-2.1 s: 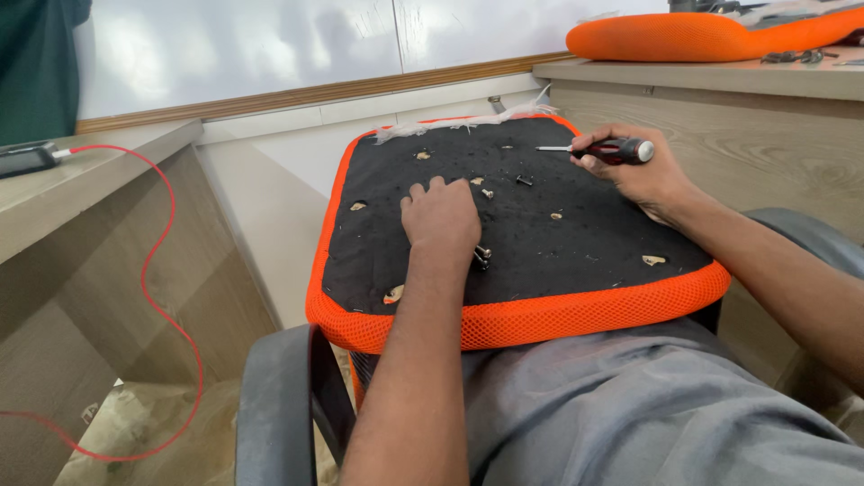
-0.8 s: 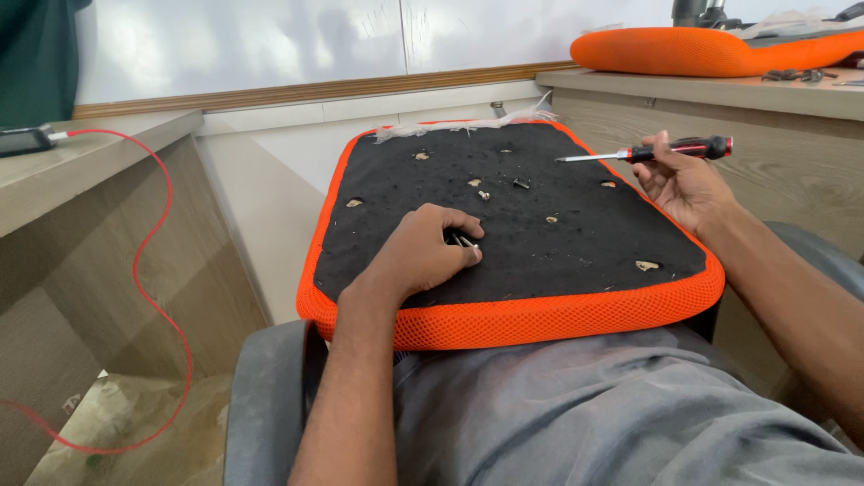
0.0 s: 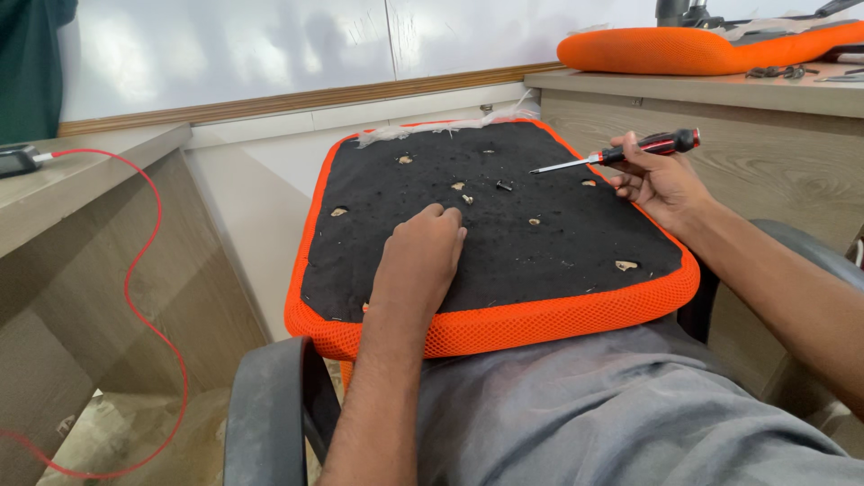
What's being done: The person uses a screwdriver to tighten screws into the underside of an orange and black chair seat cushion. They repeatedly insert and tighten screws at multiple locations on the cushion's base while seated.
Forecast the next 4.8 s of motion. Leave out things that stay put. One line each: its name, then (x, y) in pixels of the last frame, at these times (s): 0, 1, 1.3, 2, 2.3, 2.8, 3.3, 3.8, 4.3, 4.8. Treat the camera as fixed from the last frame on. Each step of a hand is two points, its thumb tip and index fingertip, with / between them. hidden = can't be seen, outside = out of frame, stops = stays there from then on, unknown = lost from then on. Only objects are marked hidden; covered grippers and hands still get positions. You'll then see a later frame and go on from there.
red and black screwdriver: (618, 154) (584, 161) (589, 164) (654, 81) (650, 97) (627, 120) (619, 121) (621, 128) (629, 135) (614, 132)
silver screw: hidden (597, 214) (624, 242) (622, 244) (608, 236) (609, 231) (603, 234) stops
dark screw: (504, 186) (496, 187) (500, 188) (537, 208) stops
left hand: (464, 228)/(451, 235) (595, 219)/(609, 204) (631, 249)/(633, 233) (625, 255)/(613, 242) (614, 248)/(603, 234) (615, 245)/(601, 229) (609, 247)/(597, 231) (608, 250)/(596, 234) (614, 243)/(601, 233) (614, 241)/(598, 235)
right hand: (630, 136)/(614, 145) (595, 139)/(587, 155) (597, 140)/(592, 160) (651, 37)/(655, 56) (638, 62)/(649, 80) (612, 82)/(618, 88) (601, 85)/(614, 95) (597, 97)/(617, 113) (609, 104)/(629, 123) (614, 121)/(581, 104)

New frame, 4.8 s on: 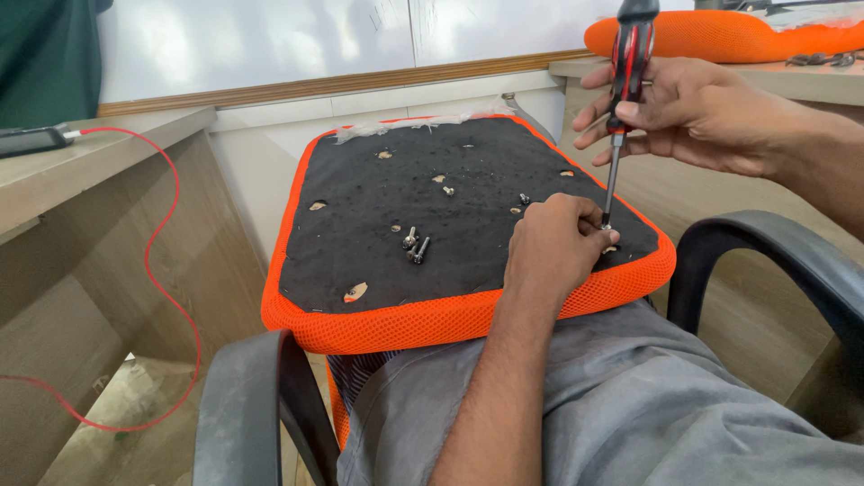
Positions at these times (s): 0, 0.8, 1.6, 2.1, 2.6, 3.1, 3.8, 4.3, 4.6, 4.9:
red and black screwdriver: (621, 119) (628, 119) (665, 123) (657, 122) (641, 128) (641, 126) (644, 121) (642, 121) (648, 123) (636, 122)
right hand: (620, 107)/(588, 89) (623, 163)/(612, 153) (641, 176)/(636, 164) (625, 180)/(628, 168) (622, 184)/(622, 171) (626, 180)/(618, 171) (626, 181)/(620, 171) (621, 186)/(617, 172) (624, 185)/(610, 173) (617, 184)/(610, 179)

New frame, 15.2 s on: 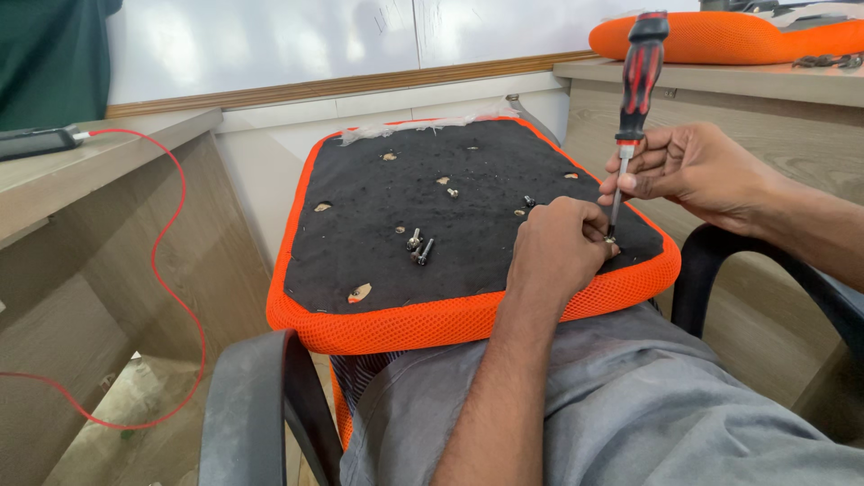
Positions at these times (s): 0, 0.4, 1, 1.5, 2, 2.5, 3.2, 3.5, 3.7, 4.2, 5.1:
left hand: (616, 252)/(608, 234) (616, 252)/(605, 236) (614, 253)/(606, 237) (604, 250)/(607, 229) (588, 242)/(606, 227) stops

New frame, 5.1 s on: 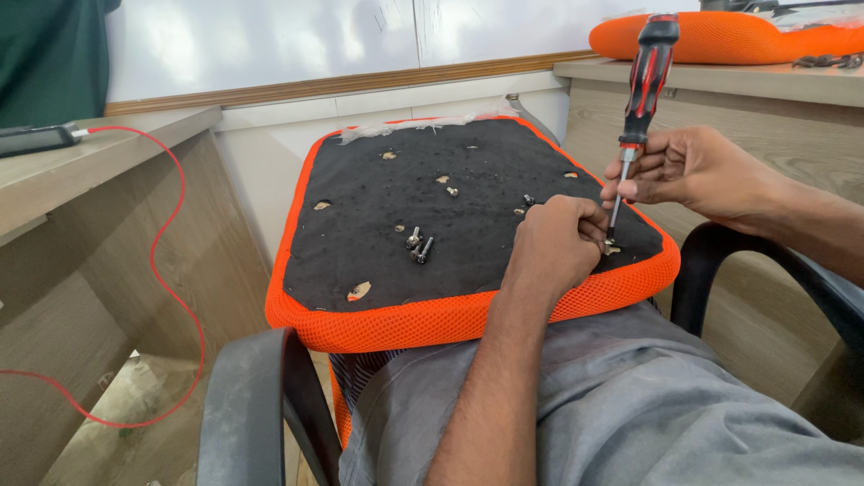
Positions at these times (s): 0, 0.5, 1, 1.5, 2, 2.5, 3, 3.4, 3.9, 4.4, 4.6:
red and black screwdriver: (633, 135) (636, 136) (629, 137) (629, 137) (627, 137) (627, 136) (627, 137) (615, 137) (621, 138) (627, 138) (634, 138)
right hand: (626, 193)/(614, 176) (626, 193)/(616, 170) (617, 193)/(614, 174) (621, 190)/(615, 172) (617, 192)/(609, 172) (620, 193)/(607, 174) (615, 200)/(617, 181) (640, 139)/(602, 135) (635, 141)/(611, 129) (644, 114)/(609, 115) (641, 123)/(625, 115)

